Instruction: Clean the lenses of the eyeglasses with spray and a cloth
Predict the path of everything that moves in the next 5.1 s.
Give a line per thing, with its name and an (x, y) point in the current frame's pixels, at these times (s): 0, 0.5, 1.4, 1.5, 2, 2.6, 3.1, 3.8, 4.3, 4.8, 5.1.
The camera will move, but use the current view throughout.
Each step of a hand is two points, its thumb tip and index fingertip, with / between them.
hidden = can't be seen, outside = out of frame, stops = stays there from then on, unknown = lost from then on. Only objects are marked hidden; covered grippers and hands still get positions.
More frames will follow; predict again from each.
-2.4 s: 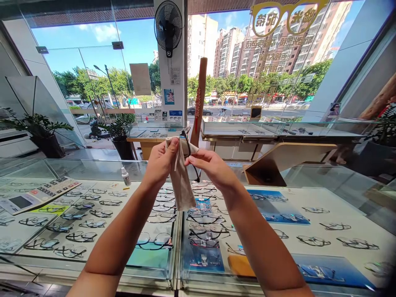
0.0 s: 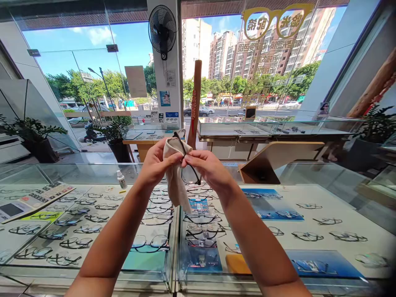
thin dark-rimmed eyeglasses: (186, 158) (184, 156) (198, 161) (198, 161) (196, 154) (184, 134) (186, 133) (187, 133) (186, 133) (182, 133) (182, 133)
beige cleaning cloth: (176, 173) (174, 176) (167, 153) (167, 153) (164, 152) (148, 148) stops
left hand: (182, 154)/(179, 148) (164, 134)/(170, 147) (189, 168)/(183, 133) (189, 169)/(184, 135) (186, 161)/(175, 134) (174, 145)/(154, 125) (172, 144)/(159, 127) (174, 143)/(160, 128) (174, 142)/(160, 129) (171, 142)/(157, 127) (172, 141)/(158, 125)
right hand: (182, 157)/(182, 167) (180, 156)/(181, 166) (197, 156)/(201, 168) (197, 156)/(201, 169) (218, 134)/(203, 148) (201, 146)/(211, 128) (205, 141)/(212, 125) (205, 141)/(211, 123) (205, 142)/(208, 125) (201, 144)/(203, 129) (201, 143)/(205, 129)

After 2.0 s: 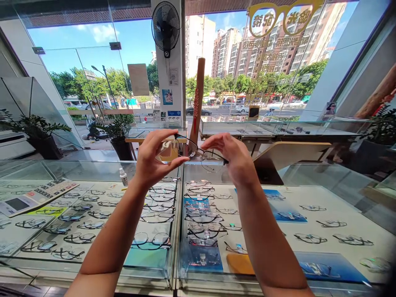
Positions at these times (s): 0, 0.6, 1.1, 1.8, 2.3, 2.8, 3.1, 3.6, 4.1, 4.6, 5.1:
thin dark-rimmed eyeglasses: (199, 153) (187, 133) (190, 132) (190, 132) (189, 132) (185, 132) (185, 131) stops
beige cleaning cloth: (167, 151) (151, 147) (154, 147) (154, 146) (154, 146) (152, 147) (152, 147) (154, 155) (154, 155) (154, 147) (155, 154)
left hand: (188, 160)/(178, 132) (177, 143)/(158, 124) (175, 143)/(162, 125) (177, 142)/(163, 126) (177, 141)/(163, 127) (174, 140)/(160, 125) (175, 140)/(161, 123) (176, 141)/(164, 126) (178, 142)/(165, 127) (177, 140)/(161, 127) (176, 141)/(165, 128)
right hand: (222, 133)/(206, 147) (204, 145)/(215, 127) (208, 140)/(216, 124) (208, 140)/(214, 121) (208, 141)/(211, 124) (204, 143)/(207, 128) (204, 142)/(208, 128) (204, 143)/(212, 125) stops

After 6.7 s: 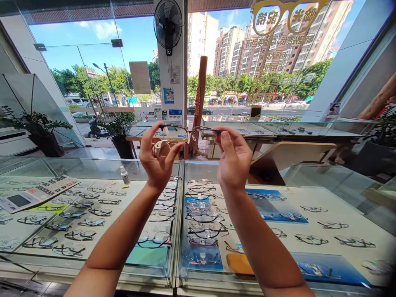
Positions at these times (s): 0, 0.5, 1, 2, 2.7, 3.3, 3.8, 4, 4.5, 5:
thin dark-rimmed eyeglasses: (190, 132) (190, 131) (191, 134) (187, 140) (196, 154) (193, 141) (182, 144) (181, 151) (173, 177) (173, 179)
beige cleaning cloth: hidden (162, 149) (164, 155) (169, 166) (168, 164) (166, 175) (158, 173) (155, 171) hidden hidden
right hand: (222, 132)/(218, 129) (224, 134)/(223, 126) (221, 132)/(217, 127) (214, 138)/(213, 137) (196, 153)/(195, 158) (194, 148)/(189, 148) (188, 157)/(182, 155) (197, 158)/(190, 155) (195, 160)/(191, 160) (192, 160)/(188, 161)

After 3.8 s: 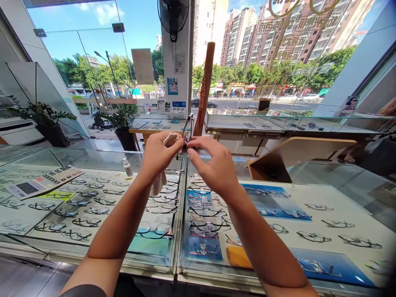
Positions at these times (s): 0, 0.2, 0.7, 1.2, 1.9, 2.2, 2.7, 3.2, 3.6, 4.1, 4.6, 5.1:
thin dark-rimmed eyeglasses: (186, 137) (185, 144) (176, 170) (176, 172) hidden hidden hidden hidden hidden hidden hidden hidden
black-framed eyeglasses: hidden hidden hidden hidden hidden (174, 166) (190, 132) (203, 131) (203, 136) (199, 141) stops
beige cleaning cloth: (161, 167) (157, 164) hidden hidden hidden hidden (171, 168) (173, 178) (171, 176) stops
left hand: (184, 141)/(182, 145) (178, 148)/(175, 152) (167, 174)/(168, 171) (171, 175)/(169, 170) (174, 174)/(172, 170) (175, 168)/(172, 165) (183, 144)/(188, 138) (196, 153)/(200, 140) (198, 152)/(200, 145) (201, 152)/(195, 150) (198, 145)/(195, 146) (197, 143)/(194, 145)
right hand: (192, 151)/(186, 148) (202, 152)/(194, 148) (199, 154)/(195, 154) (196, 154)/(192, 155) (196, 156)/(191, 157) (197, 155)/(192, 157) (197, 149)/(195, 151) (198, 143)/(200, 150) (202, 140)/(199, 144) (196, 144)/(195, 149) (201, 143)/(196, 148) (208, 140)/(202, 144)

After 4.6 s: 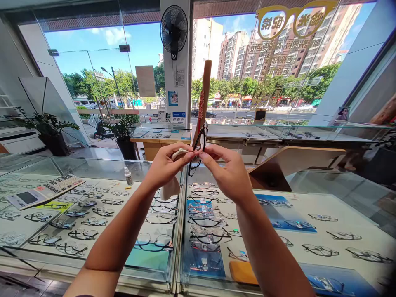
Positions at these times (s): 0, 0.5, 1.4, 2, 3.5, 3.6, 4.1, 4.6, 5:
black-framed eyeglasses: (198, 150) (198, 149) (202, 151) (198, 137) (211, 176) (213, 176) (212, 176) (208, 177) (199, 184)
beige cleaning cloth: (171, 181) (171, 182) (170, 184) (171, 178) (111, 215) (112, 215) (111, 215) (107, 216) (107, 216)
small spray bottle: (128, 176) (128, 176) (128, 176) (128, 176) (128, 176) (128, 176) (127, 173) (174, 180) (173, 187)
left hand: (197, 155)/(195, 156) (196, 152)/(194, 154) (198, 153)/(192, 157) (187, 143)/(184, 147) (130, 182)/(120, 179) (133, 177)/(119, 174) (137, 172)/(132, 172) (170, 160)/(176, 182) (169, 167)/(174, 192)
right hand: (200, 153)/(196, 157) (207, 149)/(201, 153) (213, 150)/(218, 129) (210, 161)/(201, 146) (207, 176)/(201, 176) (208, 175)/(202, 175) (209, 176)/(202, 177) (205, 179)/(198, 181) (196, 186)/(191, 192)

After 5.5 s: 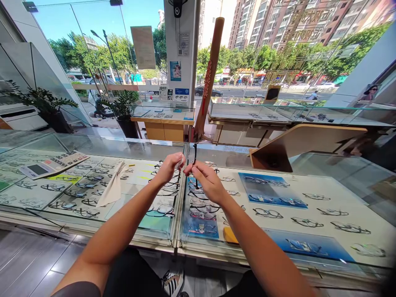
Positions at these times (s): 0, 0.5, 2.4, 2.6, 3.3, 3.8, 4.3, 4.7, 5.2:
black-framed eyeglasses: (196, 166) (192, 168) (207, 158) (207, 158) (205, 159) (209, 153) (231, 112) (222, 116) (219, 116)
beige cleaning cloth: (112, 187) (112, 187) (112, 187) (112, 187) (117, 186) (130, 156) (194, 144) (198, 149) (198, 157)
small spray bottle: (179, 163) (176, 163) hidden (102, 158) stops
right hand: (192, 167)/(186, 175) (189, 170)/(183, 179) (204, 156)/(196, 162) (205, 156)/(196, 162) (203, 157)/(194, 163) (205, 150)/(197, 156) (232, 103)/(219, 119) (221, 111)/(209, 123) (217, 113)/(208, 124)

